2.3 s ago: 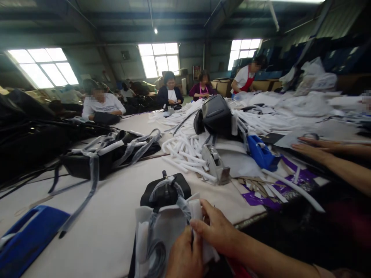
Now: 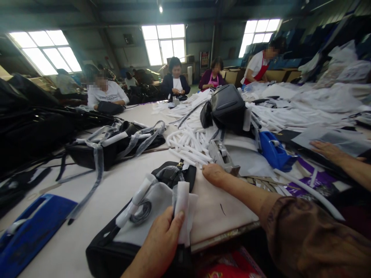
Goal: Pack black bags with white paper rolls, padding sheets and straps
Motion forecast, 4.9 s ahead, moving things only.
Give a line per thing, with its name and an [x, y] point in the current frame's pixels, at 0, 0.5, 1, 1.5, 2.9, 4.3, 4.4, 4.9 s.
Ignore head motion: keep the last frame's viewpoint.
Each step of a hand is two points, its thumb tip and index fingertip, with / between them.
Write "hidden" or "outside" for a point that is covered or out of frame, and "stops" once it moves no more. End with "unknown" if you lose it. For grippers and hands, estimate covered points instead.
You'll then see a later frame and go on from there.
black bag with wrapped straps: [142, 224] [139, 233] [139, 224] [149, 211] [141, 229] [145, 231] stops
white paper strip: hidden hidden hidden hidden hidden [221, 180] [221, 178] [227, 185]
right hand: [207, 172]/[206, 174] [208, 173]/[208, 175] [202, 173]/[204, 170] [201, 172]/[204, 171] [199, 181]/[204, 179] [223, 181]/[218, 181] [221, 182]/[219, 179] [221, 181]/[220, 176]

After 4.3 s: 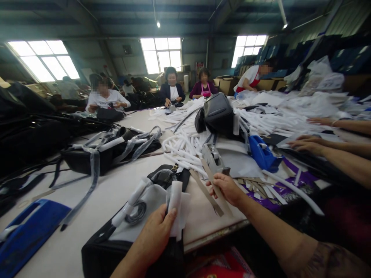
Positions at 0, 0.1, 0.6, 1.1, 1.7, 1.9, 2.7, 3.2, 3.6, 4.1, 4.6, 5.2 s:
black bag with wrapped straps: [139, 228] [139, 227] [140, 227] [139, 228] [142, 224] [139, 227] [134, 236] [132, 235] [134, 235] [138, 229] stops
white padding roll on strap: [175, 204] [175, 203] [176, 204] [174, 203] [175, 204] [177, 205] [179, 210] [181, 213] [184, 212] stops
white paper strip: [212, 181] [212, 179] [217, 185] [208, 198] [189, 217] [186, 214] hidden hidden hidden [190, 229] [188, 223] [185, 216]
left hand: [175, 207]/[176, 218] [176, 207]/[175, 218] [177, 207]/[176, 218] [178, 208]/[177, 218] [178, 210]/[179, 218] [177, 214]/[178, 222] [177, 222]/[176, 225] [179, 225]/[178, 225] [182, 225]/[177, 224] [183, 225]/[181, 231] [181, 223]/[177, 236] [182, 224]/[179, 236]
right hand: [214, 181]/[210, 182] [212, 183]/[210, 180] [211, 181]/[211, 177] [209, 201]/[202, 181] [188, 221]/[187, 222] [187, 218]/[183, 217] [181, 222]/[179, 222] [178, 221]/[179, 217] [181, 220]/[183, 217] [187, 224]/[190, 231] [183, 220]/[188, 227] [193, 228]/[190, 233]

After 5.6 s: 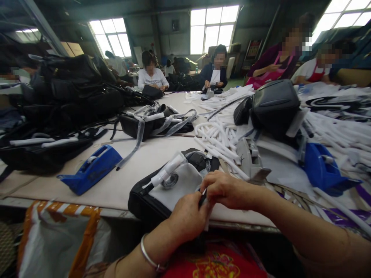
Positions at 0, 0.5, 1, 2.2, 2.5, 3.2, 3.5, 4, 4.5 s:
white padding roll on strap: [209, 202] hidden hidden [206, 209] [206, 206] [210, 201] [212, 196] stops
left hand: [212, 201]/[209, 206] [214, 200]/[209, 207] [214, 205]/[209, 210] [215, 204]/[210, 218] [213, 206]/[210, 219] [212, 202]/[213, 213] [211, 199]/[211, 211] stops
right hand: [211, 199]/[214, 206] [209, 195]/[206, 201] [208, 199]/[208, 202] [209, 202]/[209, 205] [213, 214]/[202, 203] [218, 208]/[207, 196] [217, 206]/[210, 196] [226, 202]/[221, 186] [266, 159]/[264, 164]

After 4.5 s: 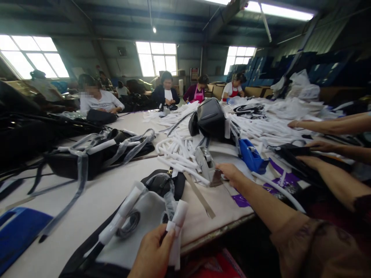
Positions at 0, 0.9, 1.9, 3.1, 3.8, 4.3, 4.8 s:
white padding roll on strap: [177, 222] [178, 222] [178, 221] [176, 222] [173, 219] [168, 214] [167, 214]
white paper strip: [173, 228] [174, 228] [174, 228] [172, 229] [169, 228] [164, 224] [163, 223]
left hand: [176, 228]/[177, 240] [175, 230]/[176, 245] [174, 233]/[174, 242] [175, 231]/[178, 241] [173, 227]/[173, 240] [170, 224]/[172, 235] [169, 222]/[171, 232]

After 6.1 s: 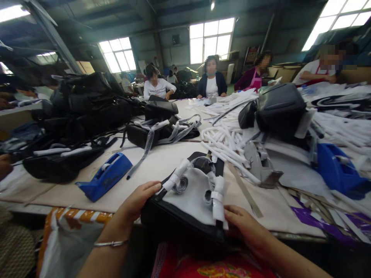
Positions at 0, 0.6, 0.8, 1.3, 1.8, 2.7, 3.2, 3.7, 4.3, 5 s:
black bag with wrapped straps: [187, 202] [195, 210] [194, 209] [196, 204] [193, 202] [190, 202] [186, 207] [172, 175] [212, 208] [206, 213]
white padding roll on strap: [218, 201] [220, 197] [219, 197] [219, 196] [217, 196] [212, 199] [216, 187] hidden hidden hidden
white paper strip: [217, 197] [218, 194] [218, 196] [218, 195] [216, 194] [212, 198] [215, 184] hidden hidden hidden
left hand: [163, 185]/[166, 186] [163, 197]/[160, 203] [158, 206]/[156, 213] [160, 208]/[162, 214] [156, 206]/[162, 207] [140, 210]/[143, 211] unknown
right hand: [219, 209]/[217, 213] [221, 213]/[221, 212] [221, 217]/[221, 213] [221, 210]/[221, 213] [218, 211]/[223, 215] [235, 252]/[218, 226] [221, 229]/[218, 232] [232, 217]/[222, 205] [251, 200]/[242, 188] [223, 170]/[218, 176]

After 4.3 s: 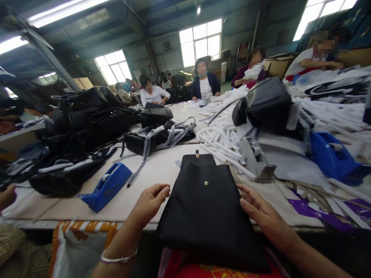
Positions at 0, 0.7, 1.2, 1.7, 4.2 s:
left hand: [172, 188]/[173, 189] [179, 176]/[177, 183] [167, 212]/[172, 212] [174, 218]/[172, 225] [192, 211]/[189, 188]
right hand: [241, 197]/[234, 187] [215, 170]/[211, 176] [217, 185]/[215, 185] [217, 185]/[217, 189] [207, 181]/[201, 186]

